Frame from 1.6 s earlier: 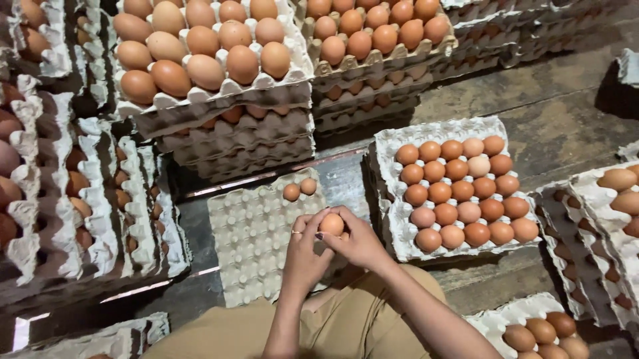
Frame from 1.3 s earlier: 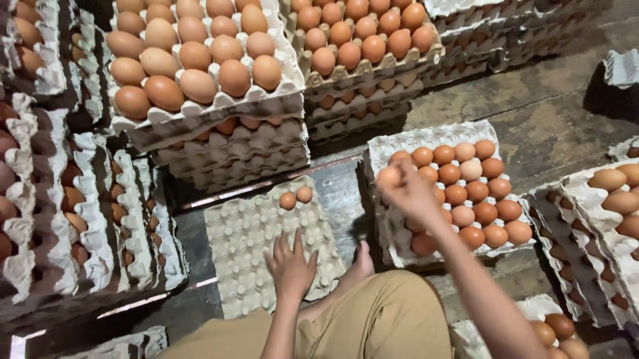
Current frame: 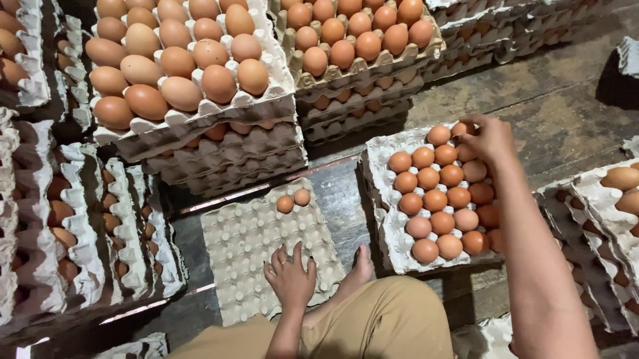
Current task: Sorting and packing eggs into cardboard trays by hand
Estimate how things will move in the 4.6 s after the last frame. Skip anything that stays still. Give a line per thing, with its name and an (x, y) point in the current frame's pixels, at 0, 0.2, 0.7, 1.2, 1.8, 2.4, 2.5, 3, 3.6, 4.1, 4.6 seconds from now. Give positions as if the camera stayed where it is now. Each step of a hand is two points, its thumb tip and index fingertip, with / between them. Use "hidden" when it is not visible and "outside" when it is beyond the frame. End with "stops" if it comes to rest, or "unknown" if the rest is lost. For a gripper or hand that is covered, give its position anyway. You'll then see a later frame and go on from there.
light brown egg: (302, 197) (302, 197) (302, 197) (297, 194) (319, 192) (410, 135) (409, 136) (411, 138) (411, 138) (411, 138) hidden
brown egg: (285, 204) (285, 204) (285, 204) (285, 204) (285, 204) (285, 204) (285, 204) (281, 203) (268, 188) (340, 187) (393, 138)
right hand: (461, 136)/(460, 119) (460, 137)/(456, 126) (450, 131)/(441, 112) (297, 204)/(297, 200) (334, 192)/(328, 175) (417, 133)/(415, 137) (418, 135)/(417, 139) (285, 211)/(280, 196) (272, 204)/(272, 178) (341, 197)/(342, 176) (390, 140)/(402, 138)

